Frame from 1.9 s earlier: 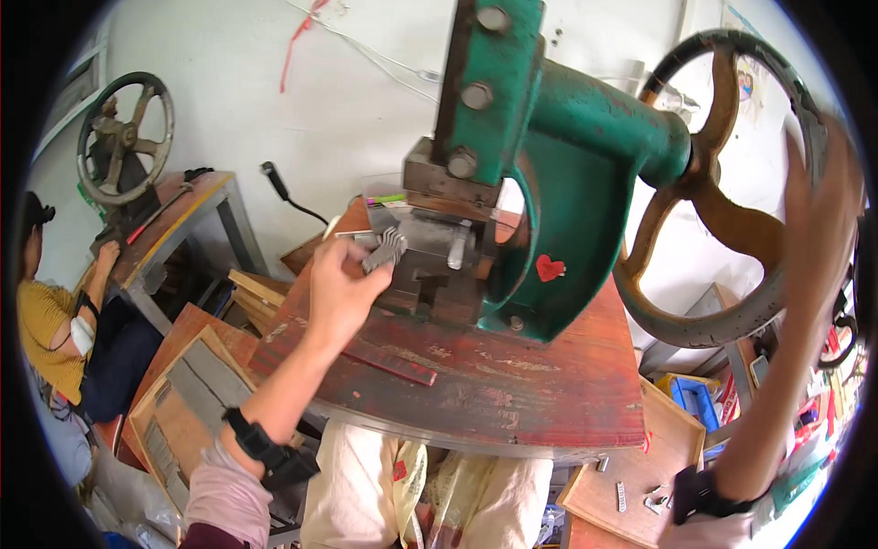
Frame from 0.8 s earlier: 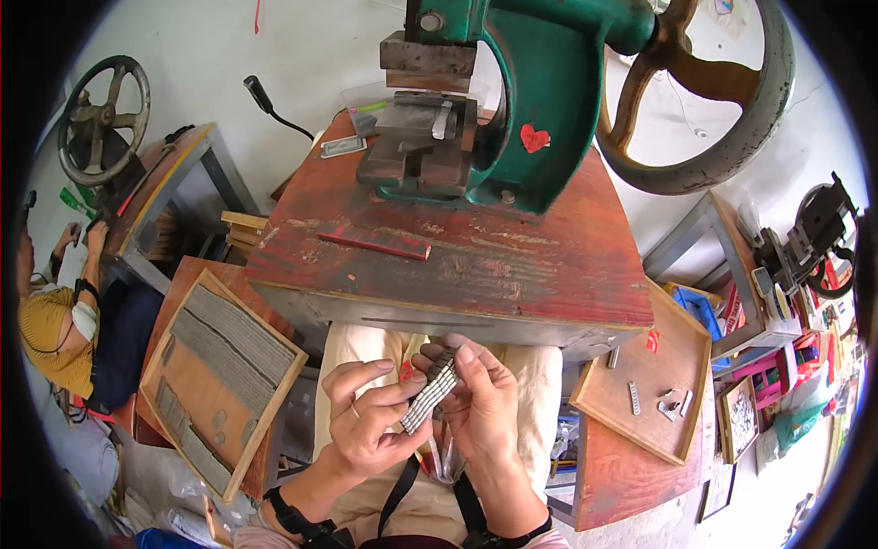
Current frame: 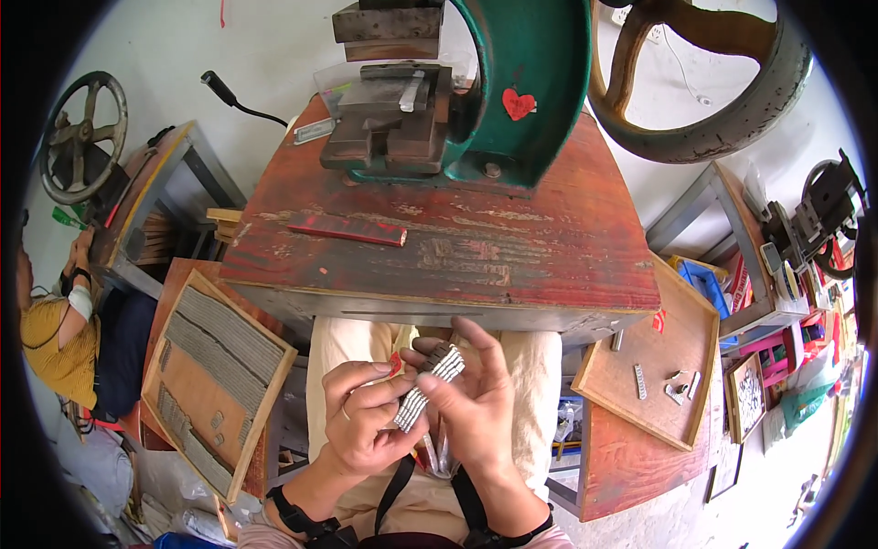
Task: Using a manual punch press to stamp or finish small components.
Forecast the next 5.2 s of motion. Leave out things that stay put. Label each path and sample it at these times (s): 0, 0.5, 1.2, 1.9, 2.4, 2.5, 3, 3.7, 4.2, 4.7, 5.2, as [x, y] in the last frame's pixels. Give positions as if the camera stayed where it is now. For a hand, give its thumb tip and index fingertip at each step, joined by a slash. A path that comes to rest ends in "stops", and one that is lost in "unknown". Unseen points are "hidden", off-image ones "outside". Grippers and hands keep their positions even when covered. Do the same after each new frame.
stack of metal watch band strips: [429, 387] [438, 391] [437, 386] [435, 377] [423, 411] [424, 402] [238, 420] [263, 429] [260, 427] [261, 435] [261, 435]
left hand: [422, 406]/[394, 410] [424, 406]/[401, 413] [437, 400]/[417, 387] [412, 366]/[436, 356] [415, 406]/[425, 404] [410, 397]/[424, 391] [246, 420]/[244, 413] [262, 430]/[260, 424] [260, 431]/[255, 420] [235, 445]/[225, 435] [228, 439]/[224, 434]
right hand: [422, 377]/[455, 320] [478, 345]/[458, 329] [474, 346]/[469, 328] [553, 226]/[581, 203] [540, 228]/[558, 211] [568, 230]/[582, 213] [577, 222]/[587, 212] [587, 218]/[596, 211] [588, 219]/[596, 211] [592, 218]/[599, 210] [559, 230]/[568, 217]

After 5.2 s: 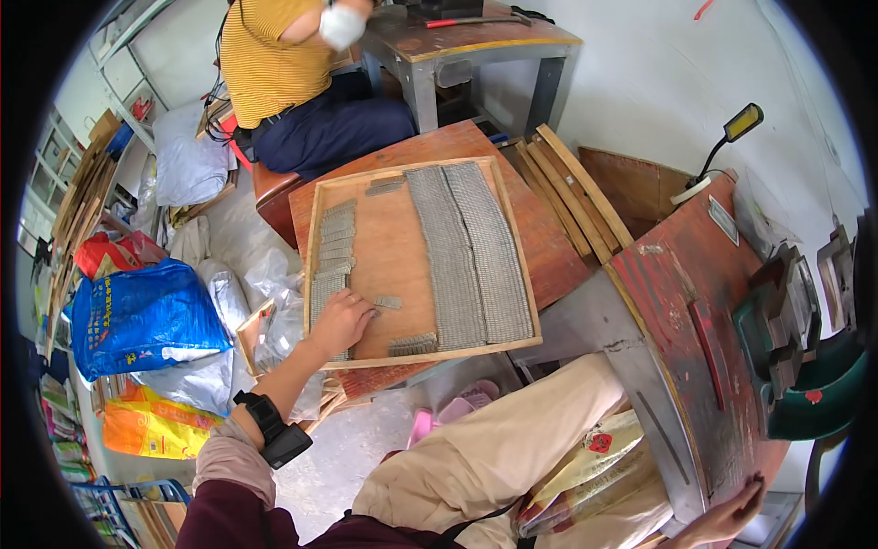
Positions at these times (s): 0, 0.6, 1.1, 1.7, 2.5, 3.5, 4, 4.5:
loose metal watch band strip: [386, 185] [386, 185] [386, 185] [393, 188] [384, 200] [392, 219] [406, 274] [401, 339]
small metal link piece: [359, 326] [342, 334] hidden hidden hidden hidden hidden hidden
left hand: [371, 317]/[372, 309] [337, 324]/[338, 321] [403, 341]/[404, 331] [386, 191]/[386, 185] [381, 198]/[380, 190] [386, 224]/[390, 215] [402, 280]/[406, 269] [393, 351]/[398, 338]
right hand: [755, 481]/[763, 479] [400, 317]/[401, 305] [532, 419]/[531, 408] [598, 486]/[602, 480] [598, 487]/[603, 481] [601, 492]/[603, 485] stops

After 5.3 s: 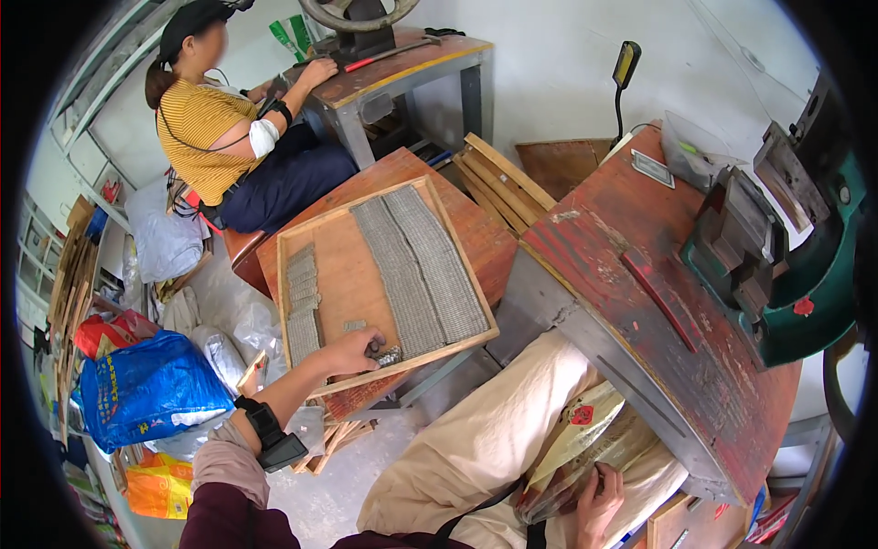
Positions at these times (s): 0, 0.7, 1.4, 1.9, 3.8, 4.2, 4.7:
stack of metal watch band strips: [387, 355] [382, 350] [509, 310] [721, 387] [710, 374] stops
left hand: [377, 367]/[381, 345] [378, 364]/[381, 344] [474, 333]/[481, 303] [695, 395]/[709, 377] [683, 383]/[714, 349] [689, 389]/[715, 351] [687, 391]/[715, 353]
right hand: [599, 472]/[600, 466] [596, 472]/[596, 465] [648, 458]/[659, 447] [715, 404]/[741, 380] [698, 393]/[714, 380] stops

